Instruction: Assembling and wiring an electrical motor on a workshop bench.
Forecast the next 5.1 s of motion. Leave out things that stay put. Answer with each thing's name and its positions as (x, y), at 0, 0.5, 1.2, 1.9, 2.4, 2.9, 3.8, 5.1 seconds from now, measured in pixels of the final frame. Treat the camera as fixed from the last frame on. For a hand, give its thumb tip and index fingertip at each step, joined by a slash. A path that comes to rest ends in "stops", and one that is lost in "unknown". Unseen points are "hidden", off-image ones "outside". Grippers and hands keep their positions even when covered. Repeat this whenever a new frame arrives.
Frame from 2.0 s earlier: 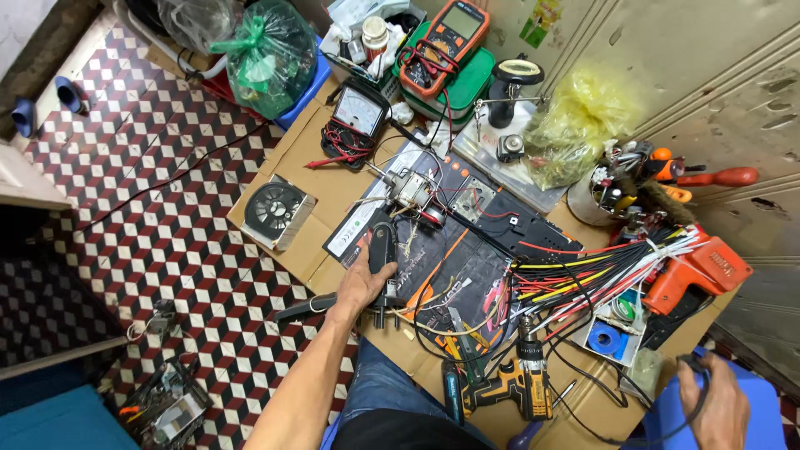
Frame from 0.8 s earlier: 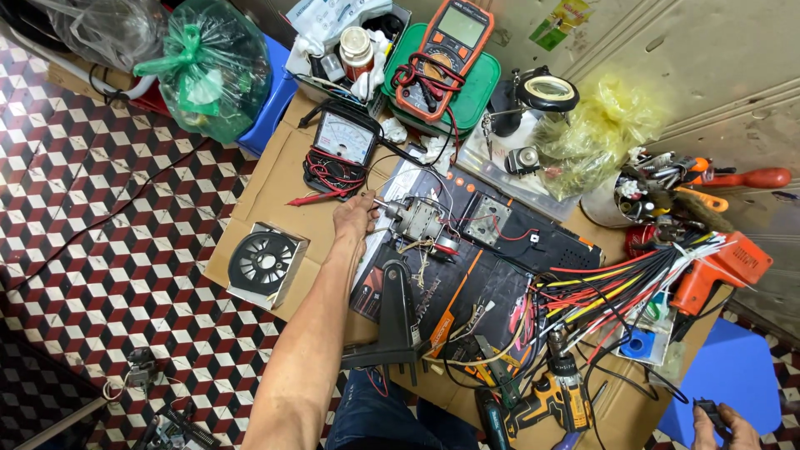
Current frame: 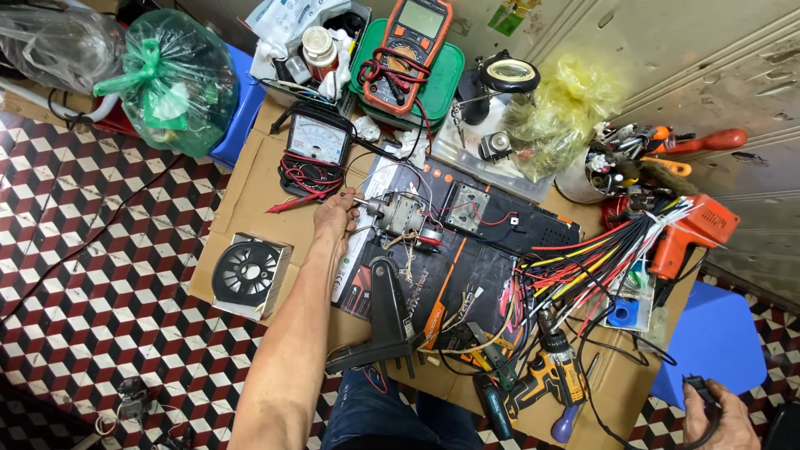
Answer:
black power plug with cord: (700, 390) (701, 393) (704, 384) (685, 374) (510, 320) (491, 294) stops
dark gray plastic mixer handle housing: (388, 318) (388, 318) (388, 318) (388, 318) (396, 317) (406, 310) stops
left hand: (350, 193)/(354, 192) (357, 192)/(360, 196) (360, 190)/(359, 200) (353, 203)/(358, 208) (373, 294)/(375, 288) (407, 238)/(405, 225) (479, 199)/(476, 197) (480, 194)/(474, 193)
right hand: (690, 393)/(712, 392) (694, 397)/(715, 399) (696, 381)/(714, 382) (673, 379)/(690, 362) (527, 339)/(525, 313) (519, 242)/(520, 233) (489, 206)/(491, 205) (497, 187)/(497, 199)

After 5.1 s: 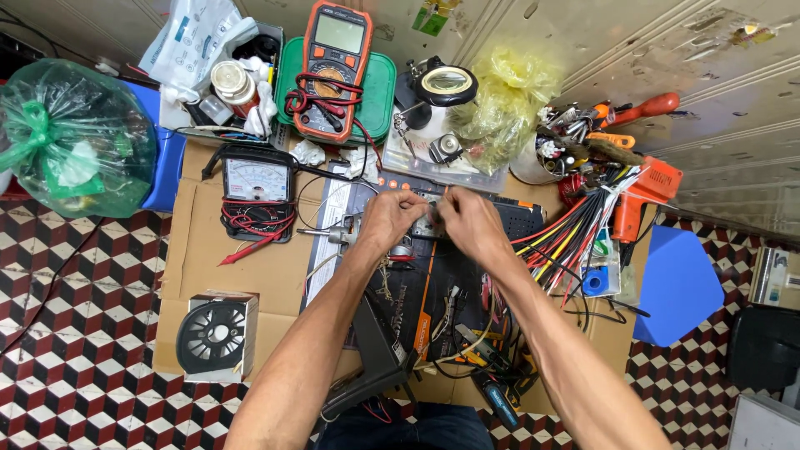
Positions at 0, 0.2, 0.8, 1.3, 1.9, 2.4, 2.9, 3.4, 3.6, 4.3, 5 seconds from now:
beige wire lead: (322, 265) (322, 265) (322, 265) (322, 265) (322, 265) (322, 265) (322, 265) (322, 265) (322, 265) (324, 256) (344, 264)
left hand: (427, 209)/(421, 207) (420, 198)/(412, 184) (423, 257)/(415, 248) (424, 251)/(426, 249) (429, 249)/(431, 247) (426, 241)/(431, 240) (428, 243)/(431, 242) (430, 244)/(435, 241) (398, 299)/(392, 285) (339, 259)/(338, 259) (337, 259)/(329, 270)
right hand: (442, 202)/(445, 211) (439, 257)/(434, 246) (436, 252)/(438, 247) (442, 248)/(438, 235) (435, 247)/(440, 240) (432, 234)/(440, 231) (442, 249)/(433, 238) (443, 228)/(446, 228) (473, 241)/(467, 229) (510, 355)/(505, 343) (494, 360)/(488, 352)

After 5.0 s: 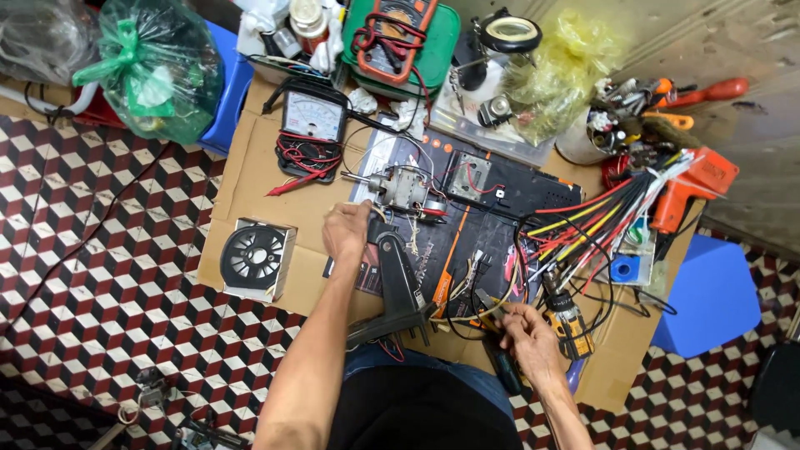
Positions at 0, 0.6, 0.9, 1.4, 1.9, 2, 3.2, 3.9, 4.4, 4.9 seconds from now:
beige wire lead: (372, 210) (359, 206) (357, 203) (357, 199) (356, 202) (356, 201) (356, 202) (360, 210) stops
left hand: (366, 203)/(358, 213) (412, 216)/(400, 207) (409, 208)/(404, 202) (405, 200)/(401, 200) (404, 201)/(401, 202) (405, 202)/(401, 203) (406, 209)/(407, 213) (410, 210)/(409, 208) (413, 213)/(412, 206) (408, 207)/(408, 208)
right hand: (509, 318)/(503, 312) (468, 243)/(469, 237) (439, 216)/(441, 204) (427, 208)/(430, 199) (429, 203)/(430, 202) (430, 203)/(430, 202) (431, 203)/(432, 200) (490, 280)/(494, 264) (549, 353)/(549, 337) (563, 372)/(562, 355)

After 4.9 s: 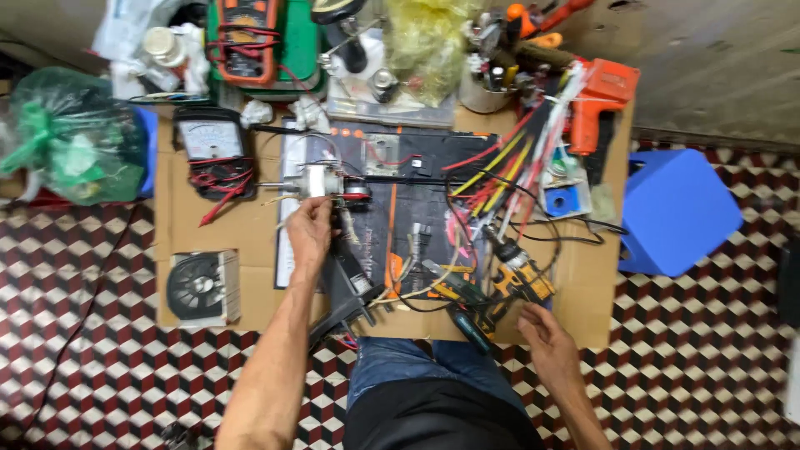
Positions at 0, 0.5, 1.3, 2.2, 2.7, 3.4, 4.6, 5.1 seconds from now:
black power plug with cord: (421, 235) (421, 235) (417, 238) (622, 198) (605, 171) (604, 170) (608, 155) (605, 156)
dark gray plastic mixer handle housing: (346, 281) (343, 281) (336, 285) (359, 276) (359, 276) (350, 271) (335, 272) (333, 270)
left hand: (328, 201)/(331, 203) (317, 244)/(328, 252) (337, 319)/(336, 311) (414, 294)/(408, 281) (417, 289)/(407, 278) (381, 290)/(373, 283) (337, 256)/(294, 247) (335, 256)/(291, 247)
right hand: (519, 321)/(520, 305) (556, 284)/(551, 281) (408, 250)/(424, 249) (632, 199)/(637, 196) (610, 174)/(613, 162) (606, 175)/(606, 161) (606, 160)/(610, 148) (600, 162)/(604, 151)

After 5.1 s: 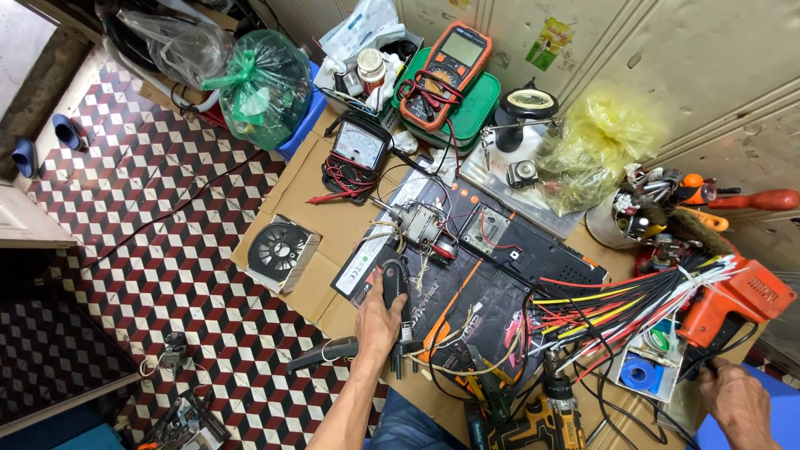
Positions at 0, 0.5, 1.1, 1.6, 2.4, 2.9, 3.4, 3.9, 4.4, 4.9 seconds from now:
black power plug with cord: (708, 368) (704, 372) (709, 378) (707, 382) (705, 384) (706, 385) (704, 381) (705, 378) (704, 362) (701, 353)
left hand: (404, 297)/(375, 267) (351, 215)/(357, 228) (372, 199)/(367, 208) (368, 193)/(368, 208) (369, 189)/(368, 203) (367, 193)/(367, 205) (364, 189)/(367, 202) (344, 243)/(356, 248) (402, 306)/(369, 276) (404, 306)/(370, 281)
right hand: (700, 371)/(709, 362) (696, 372)/(705, 363) (698, 377)/(705, 374) (697, 380)/(706, 377) (695, 384)/(703, 380) (696, 385)/(702, 382) (696, 383)/(702, 381) (696, 376)/(702, 372) (695, 361)/(703, 354) (692, 353)/(698, 346)

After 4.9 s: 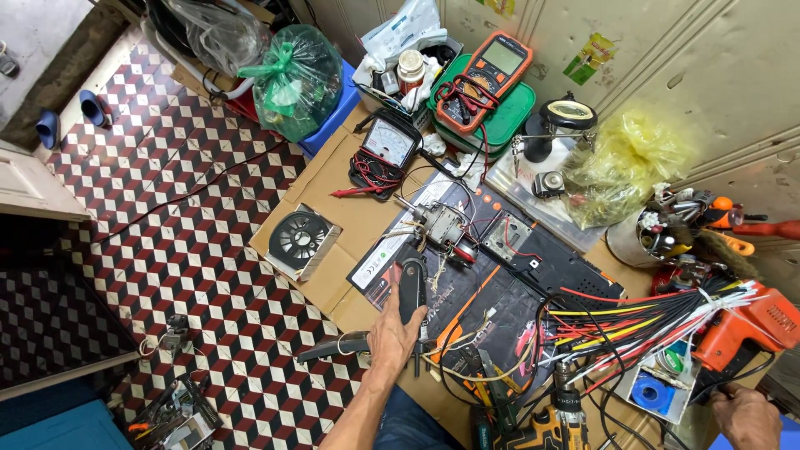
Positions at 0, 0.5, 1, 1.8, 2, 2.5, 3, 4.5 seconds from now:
black power plug with cord: (720, 391) (720, 391) (720, 389) (720, 390) (721, 390) (720, 390) (719, 388) (737, 404)
right hand: (710, 390)/(717, 384) (713, 393)/(720, 388) (712, 390)/(721, 386) (712, 392)/(723, 387) (712, 391)/(720, 386) (711, 392)/(721, 389) (713, 392)/(721, 387) (726, 405)/(748, 390)

